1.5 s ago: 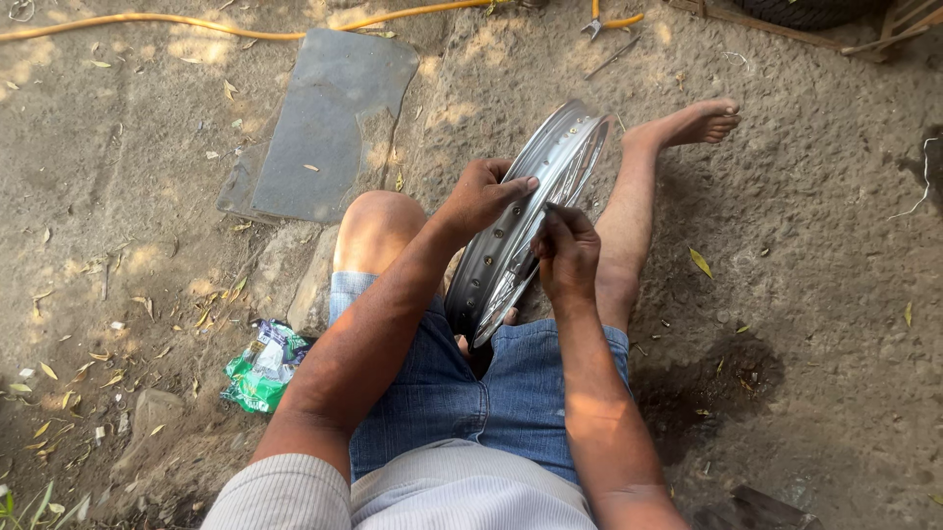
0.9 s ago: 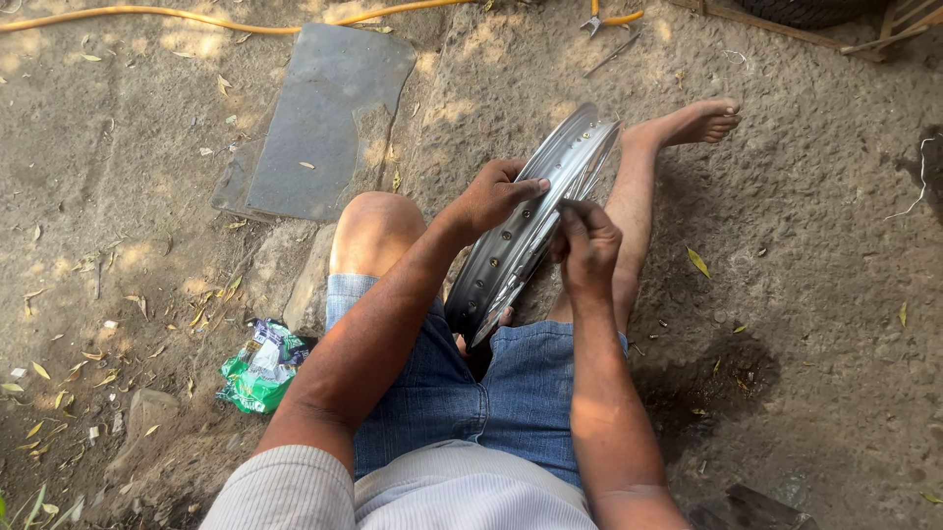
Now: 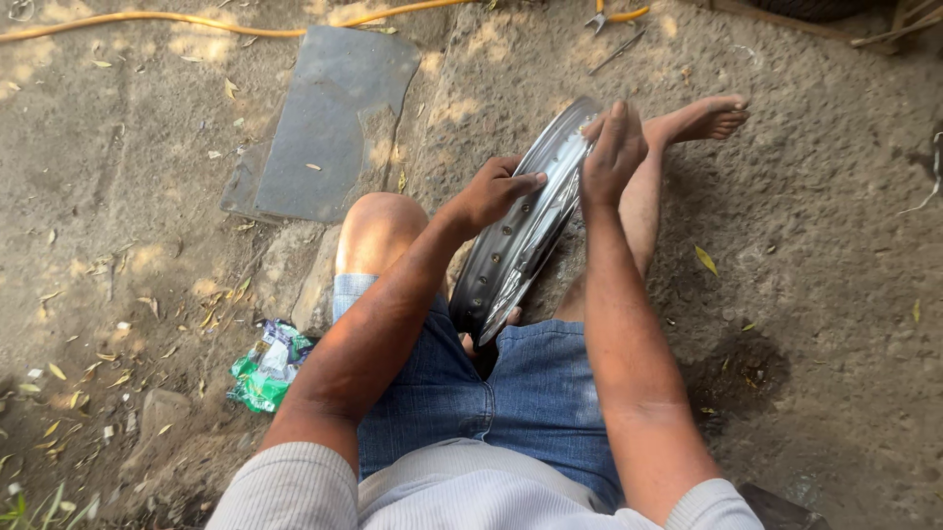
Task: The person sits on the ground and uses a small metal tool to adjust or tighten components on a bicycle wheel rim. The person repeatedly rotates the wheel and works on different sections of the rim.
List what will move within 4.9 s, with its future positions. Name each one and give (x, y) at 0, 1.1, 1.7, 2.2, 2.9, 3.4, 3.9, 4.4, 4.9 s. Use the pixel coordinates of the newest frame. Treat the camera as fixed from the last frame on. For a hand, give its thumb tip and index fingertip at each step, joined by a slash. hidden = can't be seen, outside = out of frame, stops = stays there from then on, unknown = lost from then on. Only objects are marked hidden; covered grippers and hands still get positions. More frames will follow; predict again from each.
small metal spoke wrench: hidden (563, 214) (552, 216) (572, 212) (593, 202) (609, 195) (588, 212) (567, 229) (572, 231)
left hand: (547, 179)/(547, 188) (551, 181)/(546, 196) (549, 178)/(549, 190) (552, 178)/(553, 189) (561, 194)/(553, 206) (559, 188)/(557, 199) stops
right hand: (626, 114)/(602, 131) (562, 214)/(551, 209) (552, 214)/(545, 201) (557, 209)/(553, 202) (674, 146)/(640, 162) (598, 179)/(602, 180) (563, 218)/(555, 219) (558, 222)/(548, 223) (637, 216)/(599, 207)

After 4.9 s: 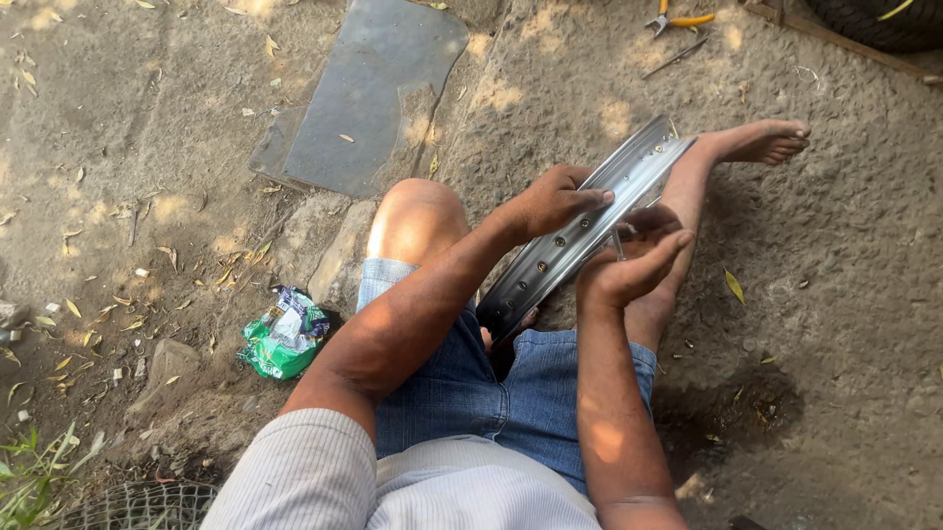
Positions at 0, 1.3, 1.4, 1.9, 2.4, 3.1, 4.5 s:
small metal spoke wrench: (617, 243) hidden hidden (639, 220) (673, 192) (615, 247) hidden
right hand: (690, 237)/(648, 221) (602, 226)/(592, 242) (603, 229)/(592, 242) (742, 208)/(680, 198) (663, 199)/(649, 198) (601, 243)/(597, 245) (594, 237)/(602, 231)

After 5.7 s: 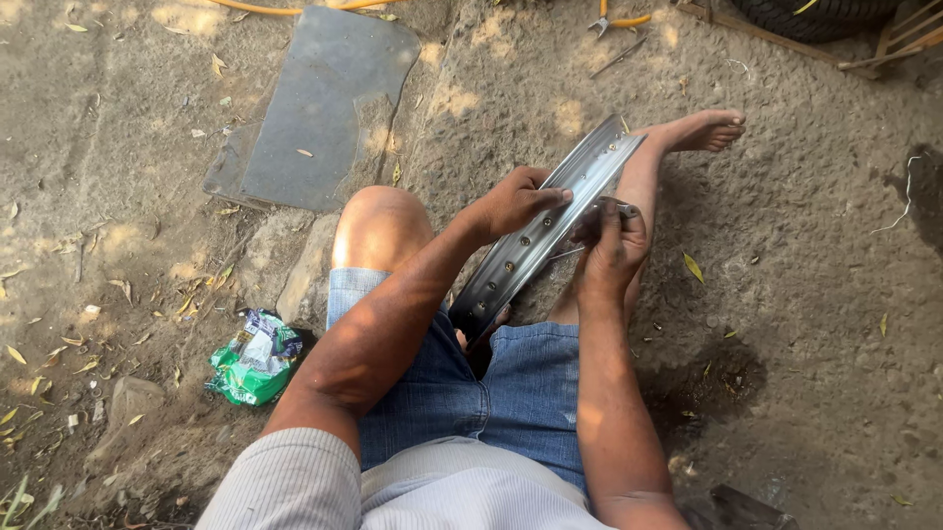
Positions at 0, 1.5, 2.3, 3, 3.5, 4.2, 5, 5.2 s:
small metal spoke wrench: (616, 209) hidden (617, 212) hidden hidden hidden (578, 238) (589, 232)
right hand: (613, 208)/(604, 215) (557, 235)/(551, 225) (608, 203)/(615, 201) (621, 175)/(620, 173) (559, 239)/(567, 231) (603, 193)/(595, 190) (567, 233)/(568, 225) (564, 233)/(562, 222)

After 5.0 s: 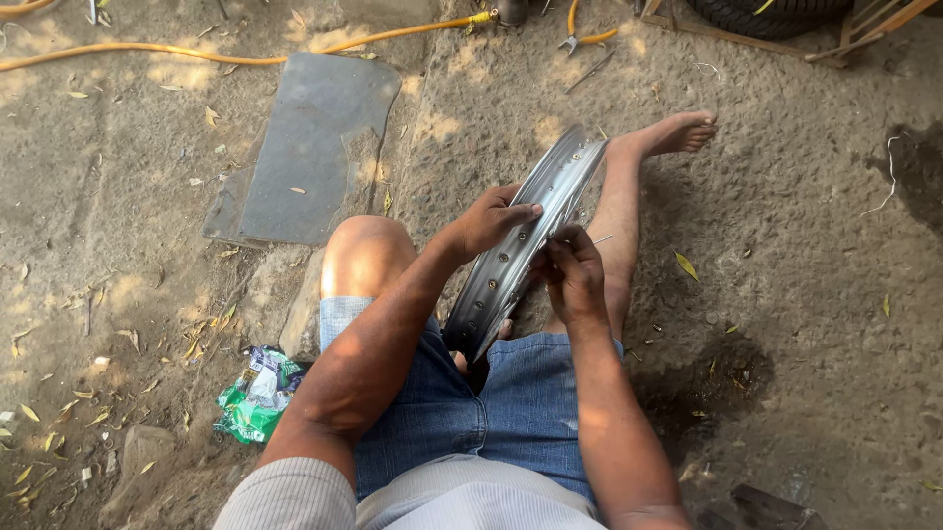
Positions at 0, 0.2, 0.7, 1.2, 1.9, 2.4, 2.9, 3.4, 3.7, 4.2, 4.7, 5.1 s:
silver spoked wheel: (525, 247) (522, 243) (524, 242) (516, 239) (523, 267) (520, 262) (523, 261) (525, 260) (523, 267) (518, 261) (532, 257) (524, 258)
small metal spoke wrench: (558, 243) (568, 236) (592, 218) (511, 316) hidden hidden hidden hidden hidden hidden hidden hidden
left hand: (537, 205)/(541, 207) (539, 204)/(541, 207) (542, 209)/(544, 215) (523, 185)/(531, 202) (547, 191)/(553, 194) (557, 191)/(564, 181) (561, 199)/(563, 189) (558, 189)/(565, 178) (564, 193)/(567, 173) (559, 191)/(564, 176) (567, 188)/(576, 164) (565, 194)/(571, 171)
right hand: (547, 239)/(547, 231) (544, 239)/(541, 229) (603, 209)/(595, 208) (490, 309)/(496, 313) (511, 288)/(504, 291) (498, 294)/(495, 298) (491, 298)/(491, 296) (495, 302)/(494, 296) stops

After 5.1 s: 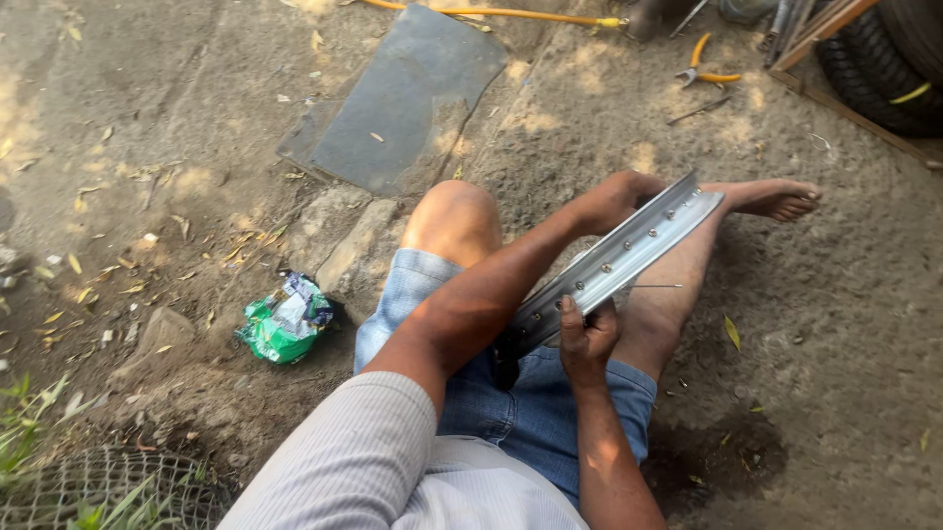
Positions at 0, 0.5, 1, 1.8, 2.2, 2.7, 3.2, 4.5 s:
right hand: (571, 301)/(574, 297) (568, 301)/(572, 297) (679, 224)/(700, 223) (673, 225)/(681, 219) (673, 221)/(682, 216) (673, 222)/(680, 220) (672, 221)/(681, 216) (677, 220)/(687, 210)

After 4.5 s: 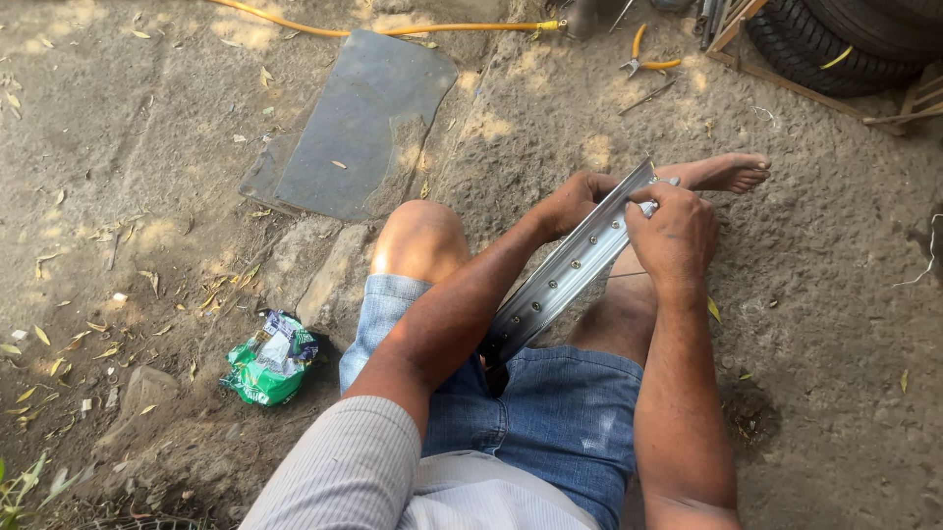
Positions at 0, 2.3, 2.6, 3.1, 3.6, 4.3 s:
silver spoked wheel: (575, 265) (596, 277) (582, 262) (580, 241) (576, 247) (571, 253)
small metal spoke wrench: (648, 208) hidden (631, 228) (629, 227) (641, 230) (656, 235)
left hand: (631, 219)/(640, 204) (606, 216)/(605, 228) (597, 208)/(589, 223) (605, 200)/(596, 213) (610, 214)/(591, 231) (608, 207)/(593, 232)
right hand: (629, 206)/(637, 195) (695, 265)/(672, 258) (657, 222)/(641, 231) (626, 223)/(617, 229) (705, 154)/(681, 161) (646, 218)/(652, 215)

